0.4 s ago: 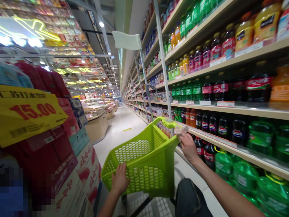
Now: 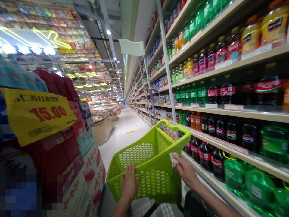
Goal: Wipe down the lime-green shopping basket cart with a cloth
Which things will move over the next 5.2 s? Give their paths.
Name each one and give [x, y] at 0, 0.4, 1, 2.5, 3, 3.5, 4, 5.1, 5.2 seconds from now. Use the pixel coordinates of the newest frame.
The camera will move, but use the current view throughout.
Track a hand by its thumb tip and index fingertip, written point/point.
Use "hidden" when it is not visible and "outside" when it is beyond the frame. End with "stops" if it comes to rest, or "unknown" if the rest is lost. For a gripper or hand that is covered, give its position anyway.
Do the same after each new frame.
lime-green shopping cart: [148, 165] [147, 163] [152, 168] [156, 168] [157, 167] [153, 164] [151, 161] [150, 164] [149, 163]
small white cloth: [174, 159] [161, 173] [176, 137] [139, 199] [123, 203] [140, 184] [148, 165] [177, 148] [184, 137]
left hand: [137, 181]/[137, 165] [165, 174]/[163, 170] [140, 173]/[137, 160] [116, 192]/[121, 174] [104, 198]/[112, 180] [121, 191]/[127, 173] [134, 182]/[139, 165] [144, 179]/[147, 161] [143, 179]/[146, 161]
right hand: [177, 168]/[171, 160] [167, 174]/[164, 166] [177, 145]/[173, 138] [140, 199]/[136, 198] [121, 210]/[119, 208] [143, 192]/[138, 188] [151, 176]/[147, 172] [181, 154]/[177, 149] [186, 142]/[182, 138]

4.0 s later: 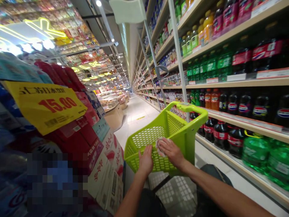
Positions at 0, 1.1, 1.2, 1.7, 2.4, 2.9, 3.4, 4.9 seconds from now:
small white cloth: [161, 146] [191, 129] [200, 117] [202, 114] [182, 126] [182, 121] [183, 125] [181, 128]
left hand: [148, 160]/[151, 146] [157, 158]/[159, 143] [157, 158]/[158, 142] [158, 161]/[158, 144] [161, 161]/[160, 143] [161, 162]/[159, 144] [165, 161]/[162, 142] [167, 166]/[164, 146]
right hand: [164, 155]/[159, 152] [196, 135]/[191, 130] [202, 123]/[197, 118] [200, 116]/[196, 114] [188, 124]/[184, 124] [183, 130]/[178, 123] [191, 124]/[186, 124] [184, 129]/[180, 128]

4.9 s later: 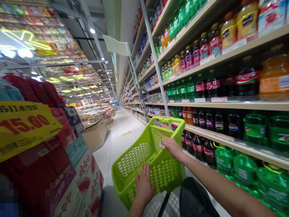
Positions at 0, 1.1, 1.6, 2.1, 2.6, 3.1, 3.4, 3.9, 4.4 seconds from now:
lime-green shopping cart: [151, 163] [149, 156] [150, 157] [151, 157] [153, 155] [153, 152] [152, 153] [153, 151] [152, 153]
small white cloth: [163, 144] [148, 158] [157, 157] [164, 164] [169, 160] [160, 164] [157, 166] [171, 165] [177, 176]
left hand: [150, 188]/[148, 165] [141, 196]/[138, 175] [136, 196]/[137, 176] [139, 194]/[139, 174] [146, 196]/[147, 172] [141, 192]/[147, 171] [141, 186]/[148, 169] [148, 188]/[152, 169] [147, 190]/[150, 170]
right hand: [166, 145]/[162, 144] [149, 158]/[147, 159] [158, 160]/[154, 161] [166, 167]/[161, 165] [168, 166]/[163, 161] [165, 169]/[159, 164] [161, 176]/[155, 173] [179, 175]/[171, 170] [182, 174]/[175, 169]

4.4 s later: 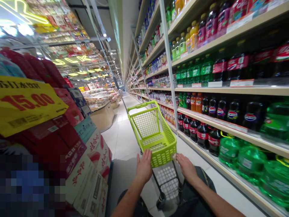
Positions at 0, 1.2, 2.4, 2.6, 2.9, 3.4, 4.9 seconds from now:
small white cloth: [175, 157] [155, 150] [155, 148] [172, 137] [157, 146] [166, 141] [161, 152]
left hand: [146, 166]/[150, 150] [146, 167]/[150, 151] [150, 166]/[153, 150] [149, 167]/[151, 150] [149, 167]/[150, 150] [146, 168]/[147, 150] [162, 159]/[159, 144]
right hand: [181, 156]/[174, 152] [162, 151]/[156, 148] [164, 149]/[158, 145] [172, 144]/[166, 140] [164, 148]/[158, 145] [169, 145]/[163, 141] [165, 154]/[159, 141]

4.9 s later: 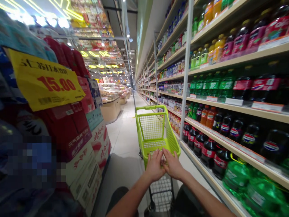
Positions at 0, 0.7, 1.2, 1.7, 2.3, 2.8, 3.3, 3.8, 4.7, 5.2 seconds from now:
lime-green shopping cart: [158, 139] [155, 142] [150, 142] [147, 144] [147, 143] [148, 143] [149, 143] [147, 144] [142, 149] [142, 148]
small white cloth: [163, 160] [172, 154] [167, 154] [161, 156] [154, 158] [143, 157] [156, 160] [148, 143] [121, 139] [123, 140]
left hand: [163, 168]/[163, 152] [168, 158]/[169, 149] [165, 156]/[167, 155] unknown
right hand: [167, 163]/[162, 149] [175, 152]/[175, 142] [170, 149]/[170, 141] [168, 148]/[169, 139] [165, 150]/[165, 142] [167, 154]/[164, 150] [167, 158]/[165, 153] [165, 157]/[162, 152] [163, 156]/[161, 149] [165, 154]/[163, 148]

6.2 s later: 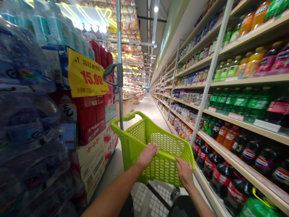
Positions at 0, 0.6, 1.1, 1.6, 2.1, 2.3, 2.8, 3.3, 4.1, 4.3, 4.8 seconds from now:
lime-green shopping cart: [152, 151] [153, 151] [153, 152] [152, 150] [150, 151] [152, 150] [152, 152] [152, 152] [155, 154] [155, 155] [158, 155]
small white cloth: [155, 149] [156, 148] [155, 147] [159, 149] [158, 152] [180, 152] [191, 161] [194, 158] [166, 151] [180, 155] [137, 136]
left hand: [153, 149]/[157, 148] [152, 150]/[157, 146] [152, 149]/[157, 145] [155, 150]/[160, 144] [142, 151]/[143, 140] [145, 152]/[145, 140] [147, 153]/[149, 141] [146, 153]/[149, 141] [149, 157]/[152, 144] [139, 148]/[143, 136] [128, 142]/[131, 131]
right hand: [177, 163]/[174, 158] [179, 163]/[176, 159] [180, 163]/[177, 158] [169, 158]/[167, 149] [162, 154]/[158, 148] [178, 151]/[177, 145] [191, 162]/[187, 154] [191, 160]/[187, 153] [167, 156]/[165, 148] [183, 160]/[179, 153] [139, 139]/[138, 130]

